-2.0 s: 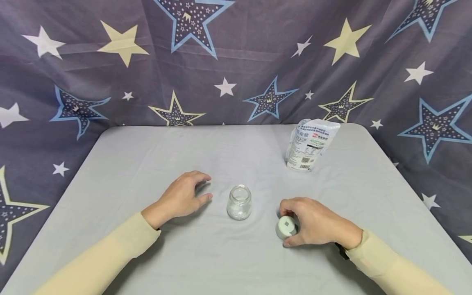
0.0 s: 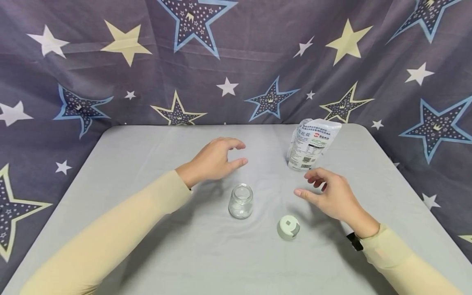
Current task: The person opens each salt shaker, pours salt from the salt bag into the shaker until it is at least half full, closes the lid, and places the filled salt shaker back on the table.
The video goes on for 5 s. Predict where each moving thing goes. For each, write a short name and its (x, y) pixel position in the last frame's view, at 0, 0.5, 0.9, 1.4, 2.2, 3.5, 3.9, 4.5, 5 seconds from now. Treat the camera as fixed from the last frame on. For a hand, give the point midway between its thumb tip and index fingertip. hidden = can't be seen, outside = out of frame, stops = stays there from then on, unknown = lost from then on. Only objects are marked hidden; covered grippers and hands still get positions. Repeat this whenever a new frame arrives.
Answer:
white printed salt bag: (312, 144) (312, 144) (312, 144) (312, 144) (312, 144) (315, 149) (316, 147) (309, 146) (302, 149)
left hand: (240, 154) (260, 144) (275, 142) (292, 137) (313, 122) (313, 130) (313, 127) (297, 127) (284, 131)
right hand: (294, 185) (300, 181) (305, 177) (315, 166) (312, 158) (301, 165) (301, 161) (300, 160) (297, 163)

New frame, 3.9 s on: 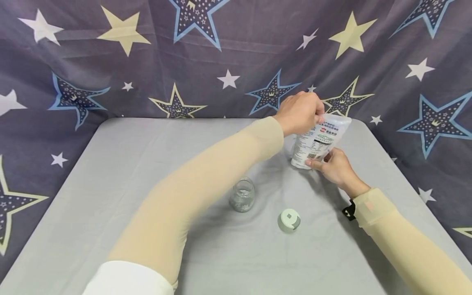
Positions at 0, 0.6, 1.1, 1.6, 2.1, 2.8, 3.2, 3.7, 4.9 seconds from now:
white printed salt bag: (318, 142) (311, 141) (304, 144) (300, 146) (295, 148) (289, 154) (288, 157) (284, 160) (279, 167)
left hand: (315, 122) (300, 122) (287, 126) (283, 131) (273, 137) (263, 144) (258, 150) (253, 157) (238, 170)
right hand: (302, 156) (301, 155) (298, 158) (296, 161) (293, 164) (292, 170) (294, 171) stops

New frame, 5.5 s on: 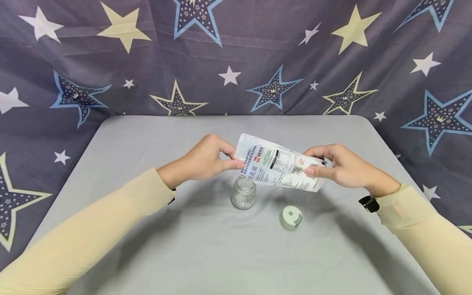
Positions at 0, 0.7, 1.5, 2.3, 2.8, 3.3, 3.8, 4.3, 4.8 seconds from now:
white printed salt bag: (278, 164) (277, 165) (275, 164) (274, 164) (273, 164) (271, 164) stops
right hand: (296, 170) (295, 169) (294, 166) (293, 164) (291, 163) (291, 161) (289, 160) (288, 159) (285, 160)

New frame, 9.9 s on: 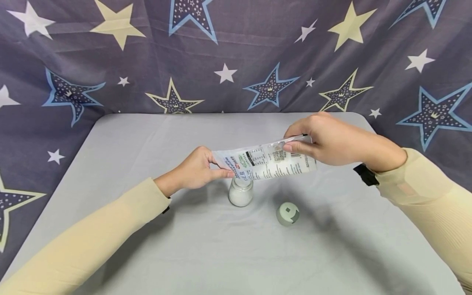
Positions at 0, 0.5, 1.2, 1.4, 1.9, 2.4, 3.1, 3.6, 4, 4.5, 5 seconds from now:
white printed salt bag: (261, 161) (260, 160) (260, 161) (261, 161) (260, 161) (260, 161) (260, 162) (262, 163) (266, 164) (273, 165) (274, 165)
right hand: (279, 150) (279, 149) (278, 150) (278, 150) (276, 151) (277, 150) (277, 151) (279, 152) (285, 156) (290, 161) (291, 165)

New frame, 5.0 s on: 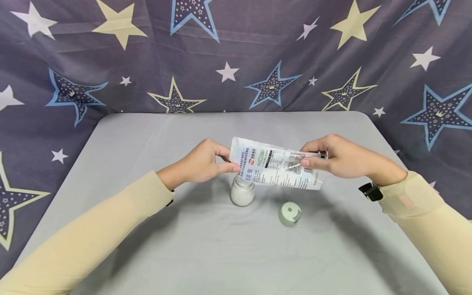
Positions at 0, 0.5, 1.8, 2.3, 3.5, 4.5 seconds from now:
white printed salt bag: (276, 165) (278, 165) (276, 169) (278, 166) (277, 150) (278, 143)
left hand: (234, 170) (233, 168) (245, 161) (254, 154) (266, 130) (272, 122)
right hand: (293, 165) (294, 169) (282, 182) (279, 180) (271, 159) (269, 153)

